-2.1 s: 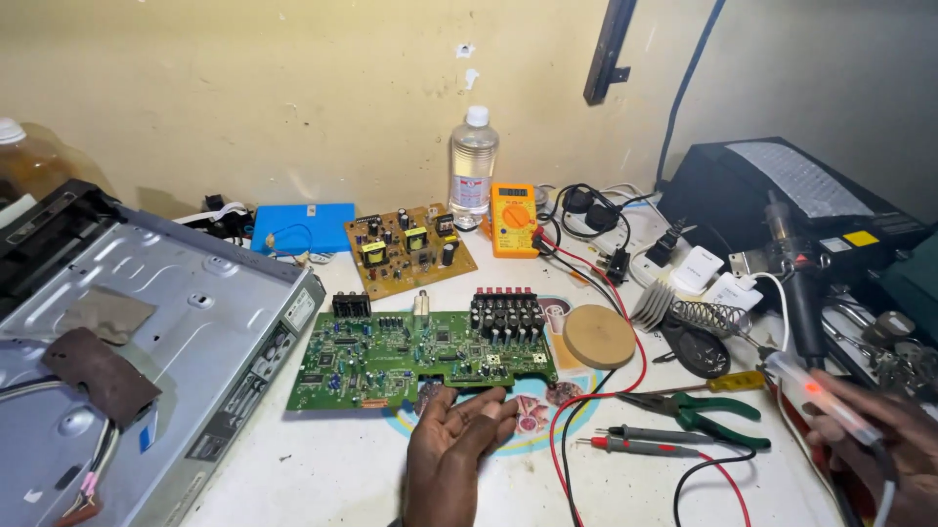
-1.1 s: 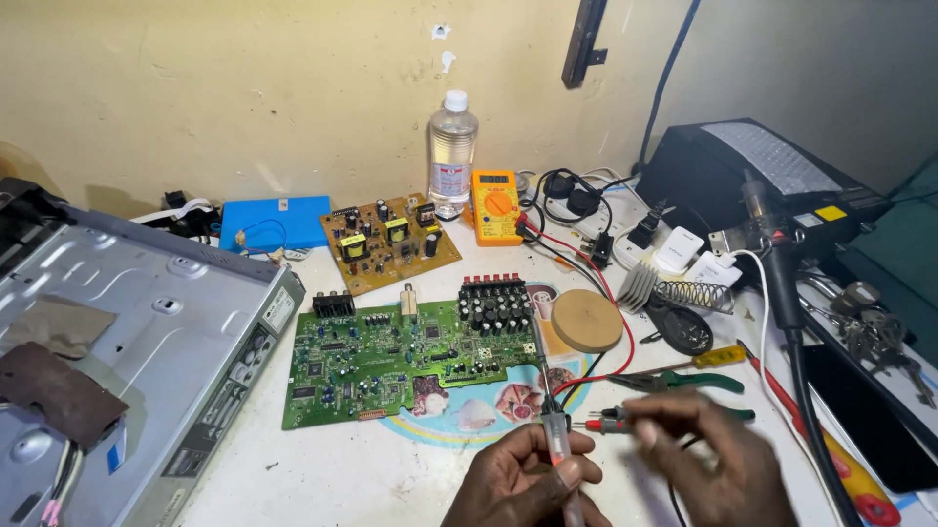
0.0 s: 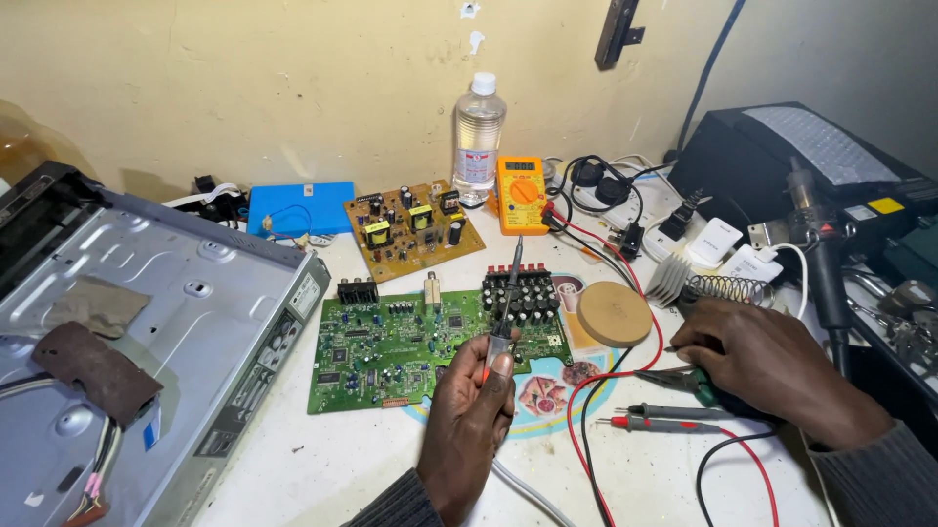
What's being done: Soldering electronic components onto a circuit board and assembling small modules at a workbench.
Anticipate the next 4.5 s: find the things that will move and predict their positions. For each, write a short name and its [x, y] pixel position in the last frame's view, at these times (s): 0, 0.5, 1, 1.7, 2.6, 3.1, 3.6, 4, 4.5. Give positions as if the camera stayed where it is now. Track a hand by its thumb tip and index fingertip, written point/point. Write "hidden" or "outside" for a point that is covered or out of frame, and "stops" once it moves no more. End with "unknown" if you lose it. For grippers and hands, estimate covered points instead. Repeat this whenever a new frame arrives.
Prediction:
soldering iron with clear handle: [497, 348] [510, 343] [516, 352] [513, 356] [515, 357] [515, 359] [511, 354] [514, 357] [525, 362]
small metal blade: hidden hidden hidden hidden [578, 256] [558, 270] [574, 243] [588, 238] [580, 241]
left hand: [507, 354]/[524, 342] [511, 353]/[534, 346] [514, 358]/[534, 372] [518, 356]/[522, 360] [520, 360]/[523, 368] [513, 360]/[521, 371] [501, 351]/[529, 371] [500, 350]/[529, 382] [518, 363]/[533, 388]
right hand: [686, 351]/[678, 347] [677, 333]/[685, 336] [672, 329]/[667, 327] [673, 342]/[674, 349] [596, 264]/[591, 254] [582, 273]/[574, 262] [592, 253]/[588, 248] [604, 244]/[599, 239] [604, 260]/[595, 249]

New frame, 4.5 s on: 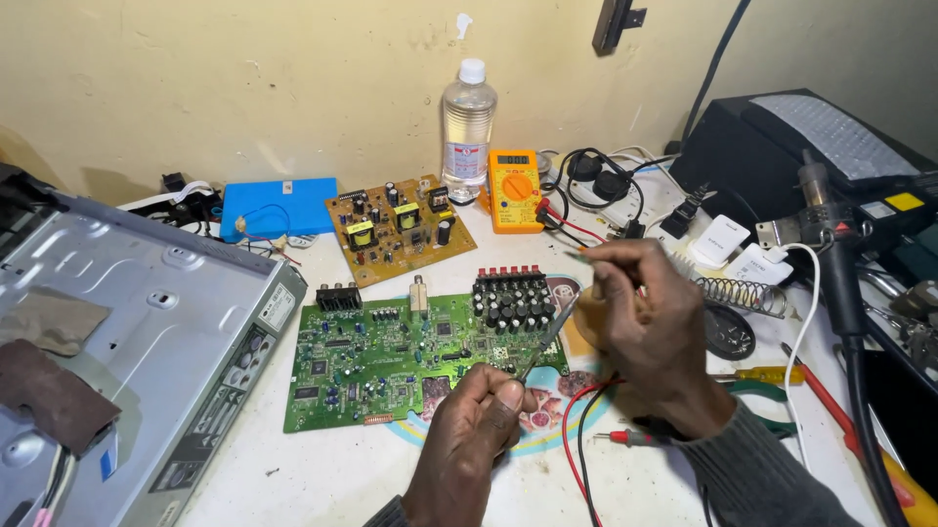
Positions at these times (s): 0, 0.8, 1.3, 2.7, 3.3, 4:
soldering iron with clear handle: [517, 384] [508, 375] [496, 370] [488, 371] [486, 371] [489, 380]
small metal blade: [577, 252] [555, 306] [520, 326] [511, 327] [509, 332] [526, 303]
left hand: [509, 385]/[526, 411] [504, 376]/[522, 392] [491, 369]/[518, 387] [470, 359]/[520, 380] [499, 370]/[532, 397] [511, 375]/[533, 416]
right hand: [604, 274]/[594, 261] [583, 315]/[573, 300] [545, 342]/[537, 322] [548, 349]/[529, 335] [547, 338]/[537, 328] [561, 331]/[542, 311]

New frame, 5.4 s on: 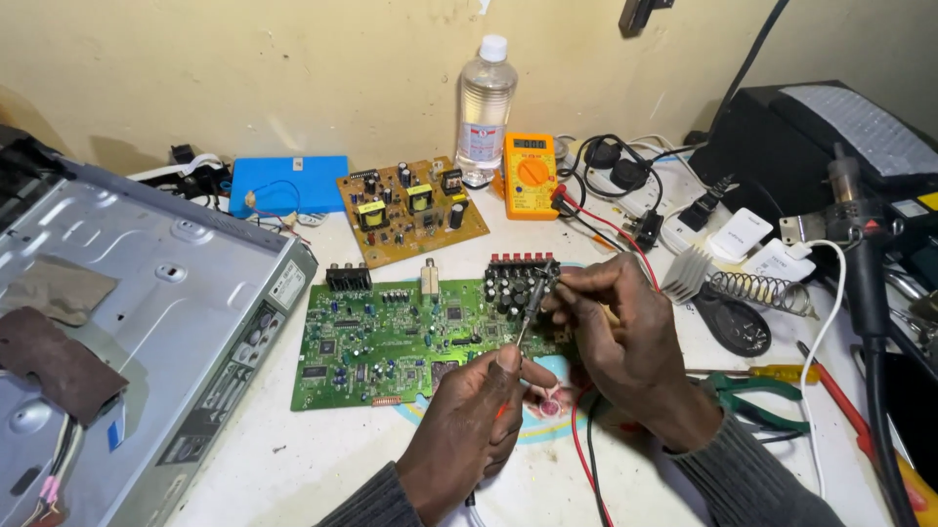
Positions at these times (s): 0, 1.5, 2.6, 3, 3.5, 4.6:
soldering iron with clear handle: [513, 354] hidden [516, 381] [519, 388] [620, 365] [605, 351]
small metal blade: [554, 278] [614, 237] hidden hidden hidden hidden
right hand: [575, 311]/[561, 297] [632, 251]/[630, 247] [803, 306]/[808, 291] [547, 439]/[498, 406] [579, 386]/[596, 354] [595, 370]/[593, 327]

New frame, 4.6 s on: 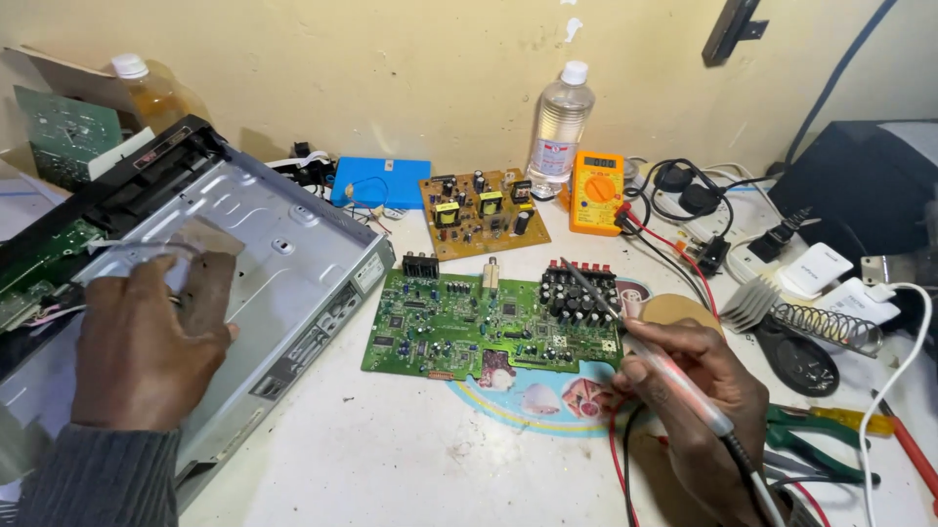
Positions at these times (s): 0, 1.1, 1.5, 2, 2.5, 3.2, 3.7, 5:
soldering iron with clear handle: [645, 351] [627, 389] [623, 382] [686, 326] [715, 288] [680, 342] [674, 362] [685, 342]
dark brown sandpaper piece: [208, 293] [505, 376] [505, 383] [501, 383] [596, 392] [576, 357] stops
left hand: [224, 312]/[163, 260] [520, 409]/[542, 365] [515, 417]/[543, 388] [519, 419]/[544, 385] [569, 415]/[565, 407] [563, 380]/[551, 394] [559, 375]/[561, 383] [569, 383]/[549, 391]
right hand: [633, 366]/[636, 328] [656, 389]/[649, 373] [639, 393]/[640, 375] [685, 335]/[700, 327] [767, 280]/[722, 287] [707, 340]/[699, 331] [700, 366]/[688, 353] [691, 328]/[691, 319]

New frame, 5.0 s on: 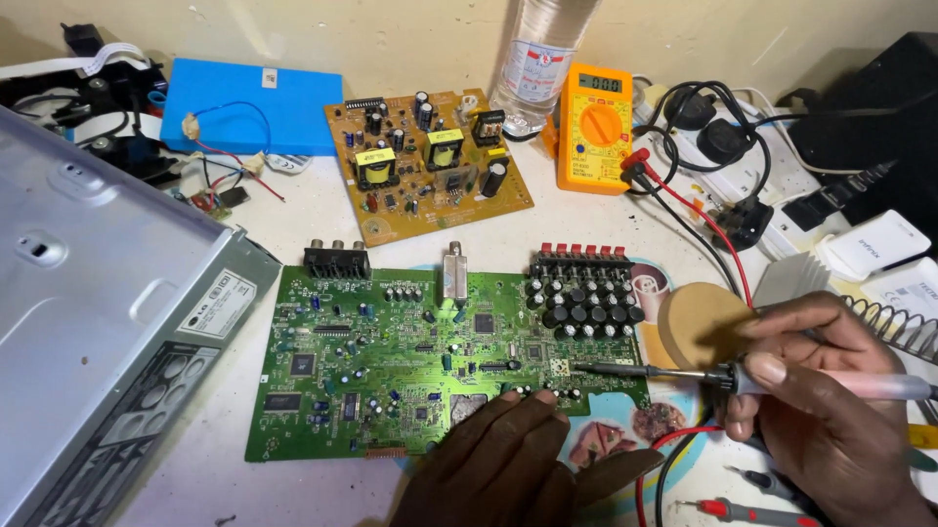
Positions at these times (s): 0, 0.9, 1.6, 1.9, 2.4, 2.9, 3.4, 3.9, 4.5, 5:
left hand: [596, 475]/[557, 473] [623, 470]/[561, 474] [654, 472]/[563, 475] stops

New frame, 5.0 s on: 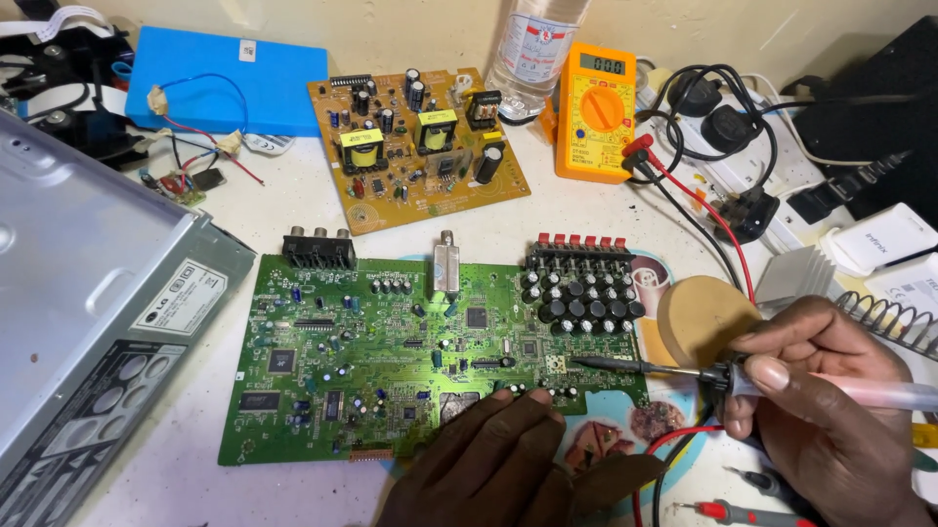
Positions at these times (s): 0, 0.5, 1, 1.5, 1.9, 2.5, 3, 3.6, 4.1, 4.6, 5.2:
soldering iron with clear handle: [740, 379] [739, 381] [739, 381] [740, 381] [739, 382] [738, 382] [749, 384] [758, 387] [767, 387] stops
left hand: [654, 481]/[567, 473] [651, 484]/[567, 471] [638, 483]/[564, 471] [655, 486]/[566, 476] [635, 482]/[565, 474] [646, 487]/[567, 472] [650, 487]/[568, 470] [615, 484]/[564, 474] [599, 476]/[556, 487] stops
right hand: [758, 365]/[750, 353] [758, 366]/[750, 354] [757, 364]/[750, 353] [760, 365]/[750, 355] [759, 365]/[750, 355] [758, 364]/[748, 353] [778, 375]/[760, 359] [792, 380]/[790, 384] [797, 381]/[791, 380] [790, 377]/[788, 386] [789, 379]/[784, 381]

